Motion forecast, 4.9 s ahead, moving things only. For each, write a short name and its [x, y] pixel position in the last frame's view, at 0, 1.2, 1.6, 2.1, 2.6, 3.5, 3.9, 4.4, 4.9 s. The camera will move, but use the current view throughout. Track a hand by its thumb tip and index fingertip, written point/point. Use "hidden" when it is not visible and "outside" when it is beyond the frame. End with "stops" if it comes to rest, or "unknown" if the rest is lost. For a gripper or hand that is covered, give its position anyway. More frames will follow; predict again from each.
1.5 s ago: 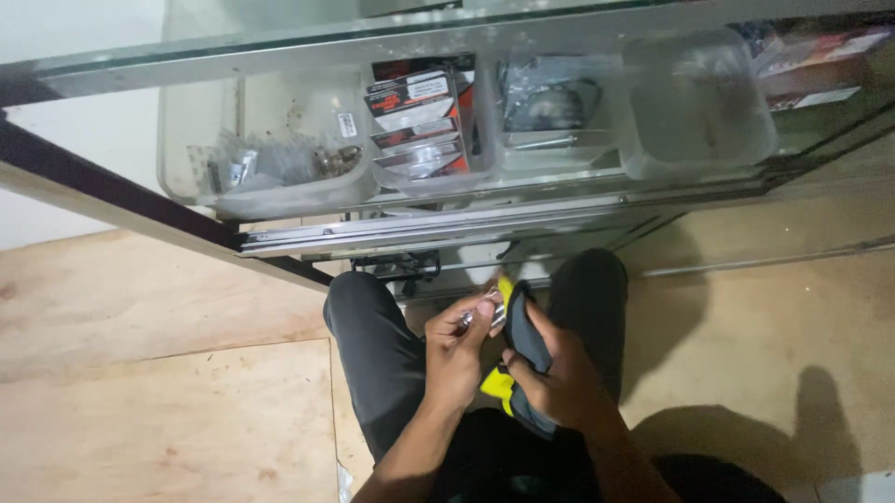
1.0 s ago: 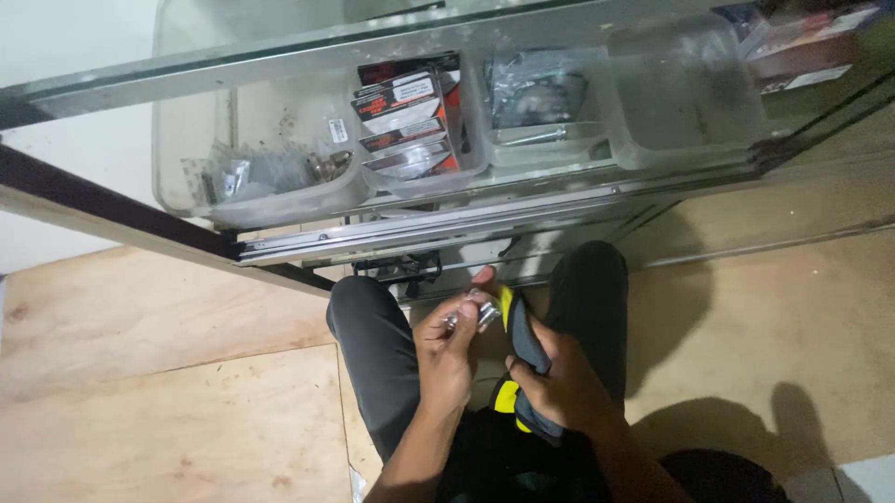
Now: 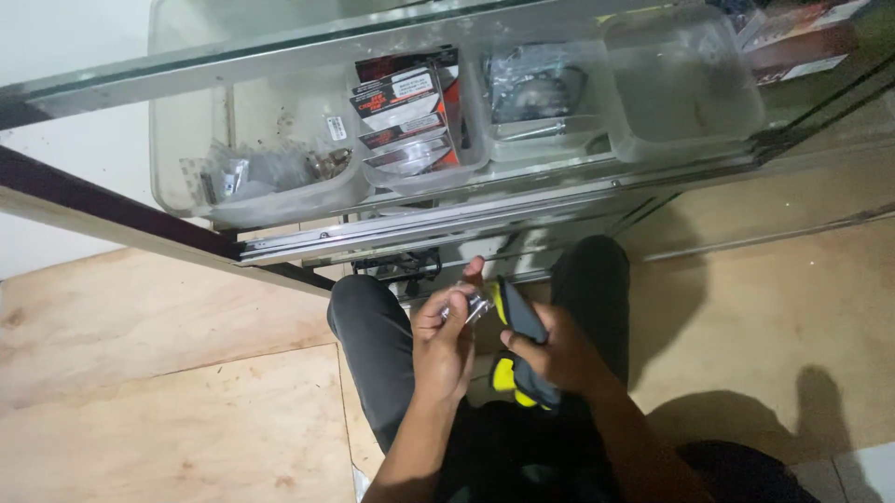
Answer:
grey and yellow cloth: [522, 344] [543, 319] [513, 345] [511, 355] [508, 355] [517, 338] [507, 343] [540, 367] [547, 356]
clear packet of chrome metal parts: [470, 306] [486, 304] [473, 296] [467, 299] [465, 301] [473, 310] [481, 304] [482, 321] [527, 329]
left hand: [460, 296]/[474, 290] [490, 307]/[483, 298] [473, 290]/[473, 271] [470, 294]/[467, 279] [471, 294]/[469, 279] [433, 302]/[478, 281] [435, 300]/[479, 279] [490, 323]/[480, 290] [519, 339]/[484, 276]
right hand: [504, 339]/[500, 314] [516, 314]/[518, 296] [497, 340]/[502, 296] [489, 363]/[480, 339] [495, 360]/[487, 326] [514, 364]/[495, 332] [509, 352]/[501, 319] [537, 314]/[517, 319] [544, 314]/[521, 311]

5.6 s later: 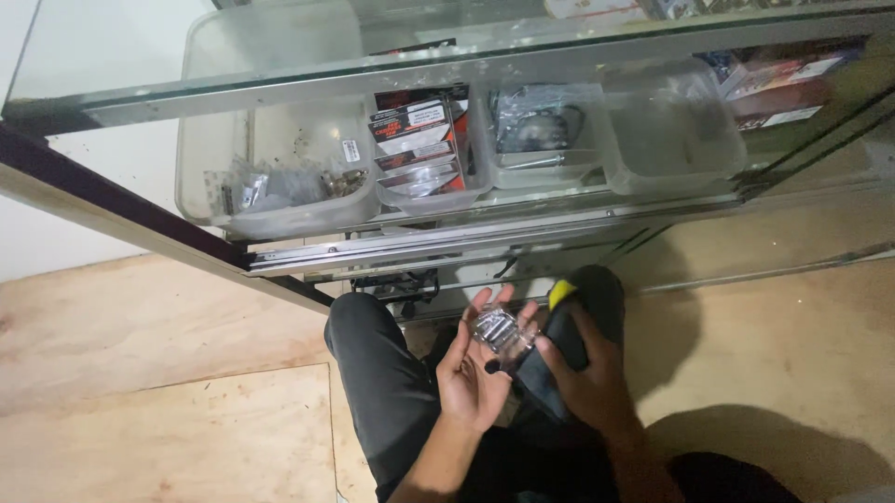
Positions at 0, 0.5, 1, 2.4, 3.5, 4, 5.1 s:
grey and yellow cloth: [554, 349] [526, 359] [517, 366] [498, 368] [525, 370] stops
clear packet of chrome metal parts: [499, 330] [495, 332] [491, 332] [496, 327] [488, 331] [481, 330] [489, 338]
left hand: [460, 320]/[490, 289] [473, 324]/[497, 298] [466, 322]/[500, 299] [457, 321]/[485, 299] [490, 325]/[497, 294] [491, 323]/[497, 300] [499, 326]/[508, 305]
right hand: [542, 341]/[566, 304] [523, 389]/[518, 363] [522, 396]/[503, 341] [510, 388]/[490, 341] [520, 386]/[507, 327] [519, 395]/[512, 343] [518, 390]/[514, 325]

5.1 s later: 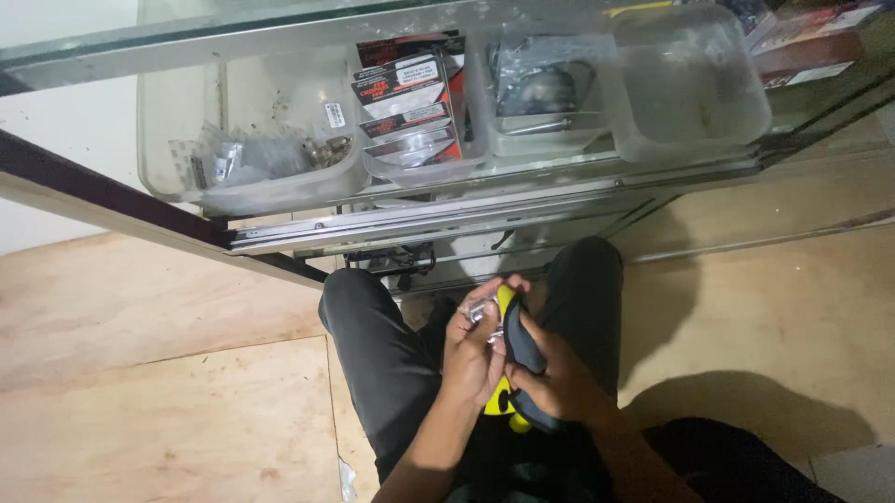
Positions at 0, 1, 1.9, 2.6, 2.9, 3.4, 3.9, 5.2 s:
grey and yellow cloth: [517, 352] [527, 337] [514, 326] [551, 327] [554, 333] [547, 345] [526, 347] [600, 300]
clear packet of chrome metal parts: [482, 317] [494, 304] [495, 315] [519, 313] [513, 311] [506, 306] [487, 309] [554, 304]
left hand: [493, 305]/[503, 283] [442, 301]/[493, 274] [455, 303]/[506, 283] [498, 310]/[517, 303] [502, 310]/[505, 301] [498, 310]/[502, 289] [492, 306]/[494, 295] [559, 312]/[561, 302]
right hand: [513, 370]/[509, 303] [514, 361]/[516, 312] [511, 355]/[516, 299] [536, 320]/[548, 293] [539, 322]/[549, 292] [539, 347]/[544, 319] [517, 367]/[526, 317] [581, 316]/[593, 293]

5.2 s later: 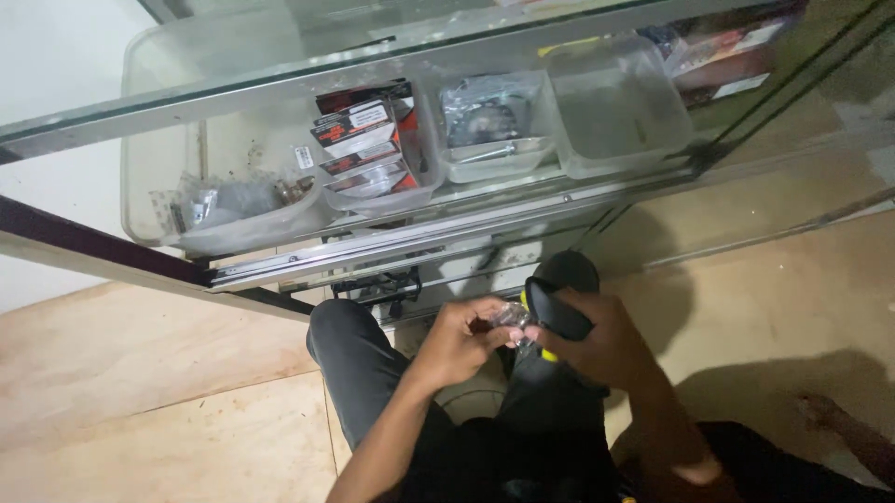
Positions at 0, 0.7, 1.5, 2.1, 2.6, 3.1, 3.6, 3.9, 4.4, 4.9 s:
grey and yellow cloth: [554, 316] [620, 239] [602, 142] [579, 130] [673, 170] [571, 326] [607, 360] [609, 359] [534, 360] [458, 324]
clear packet of chrome metal parts: [512, 323] [569, 212] [553, 92] hidden hidden hidden hidden hidden hidden hidden
small clear packet with white barcode label: [303, 158] [303, 158] [303, 158] [303, 158] [303, 158] hidden hidden hidden [350, 251] [451, 278]
left hand: [517, 331]/[519, 321] [538, 244]/[528, 209] [534, 317]/[532, 284] [547, 335]/[543, 302] [449, 308]/[446, 289] [260, 157]/[275, 134] [342, 167]/[339, 133] [314, 126]/[318, 131] [309, 236]/[356, 225] [415, 279]/[457, 265]
right hand: [537, 333]/[548, 310] [597, 199]/[616, 208] [559, 73]/[580, 83] [533, 120]/[576, 98] [621, 162]/[651, 151] [544, 337]/[548, 312] [578, 373]/[585, 356] [586, 366]/[586, 354] [511, 378]/[519, 365] [459, 343]/[458, 302]

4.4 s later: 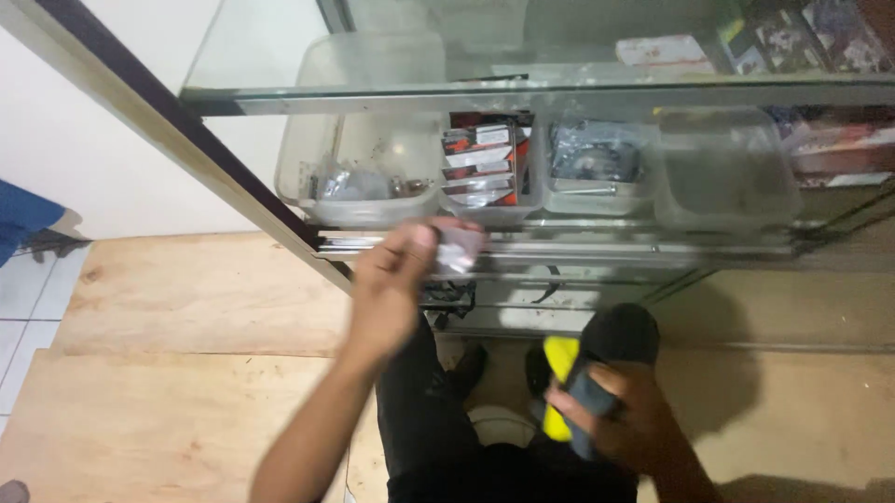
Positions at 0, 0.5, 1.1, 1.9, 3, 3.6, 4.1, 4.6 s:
grey and yellow cloth: [582, 394] [520, 340] [531, 347] [503, 350] [530, 332] [522, 334] [523, 338] [530, 355]
small clear packet with white barcode label: [456, 250] [524, 297] [517, 315] [519, 312] [504, 317] stops
left hand: [427, 229]/[461, 230] [492, 290]/[531, 287] [481, 300]/[538, 297] [469, 300]/[523, 294] [471, 303]/[519, 295] [476, 307]/[515, 296] [490, 310]/[511, 295] [485, 308]/[511, 298]
right hand: [557, 405]/[565, 396] [518, 358]/[524, 321] [523, 357]/[522, 329] [508, 373]/[505, 335] [513, 350]/[520, 325] [510, 353]/[511, 330] [516, 358]/[519, 323] [526, 371]/[523, 343]

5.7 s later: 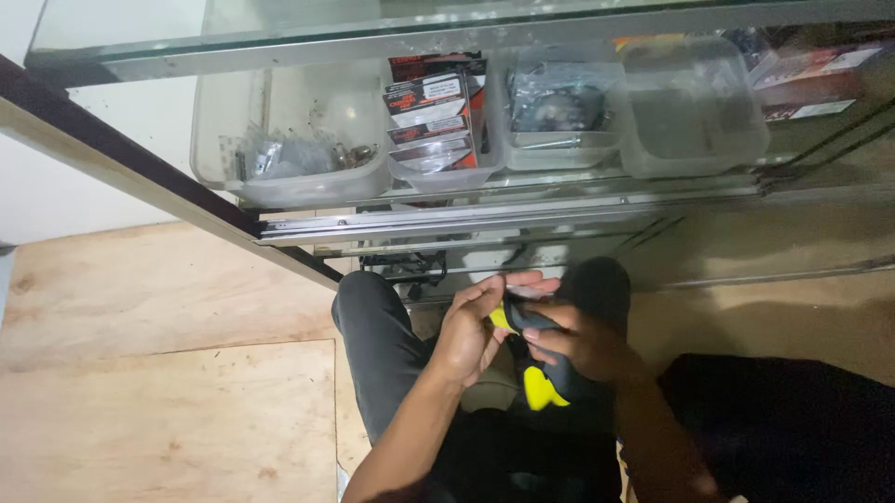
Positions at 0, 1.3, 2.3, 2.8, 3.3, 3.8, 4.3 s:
grey and yellow cloth: [536, 342] [532, 336] [547, 326] [551, 316] [542, 334] [544, 335] [535, 334]
left hand: [497, 276]/[542, 278] [487, 275]/[536, 276] [524, 308]/[509, 244] [494, 285]/[517, 269] [492, 284]/[522, 276] [496, 288]/[525, 279] [488, 293]/[508, 293]
right hand: [534, 338]/[522, 339] [534, 340]/[537, 349] [531, 313]/[538, 281] [533, 327]/[550, 309] [531, 348]/[531, 319] [535, 345]/[536, 319] [524, 341]/[521, 337]

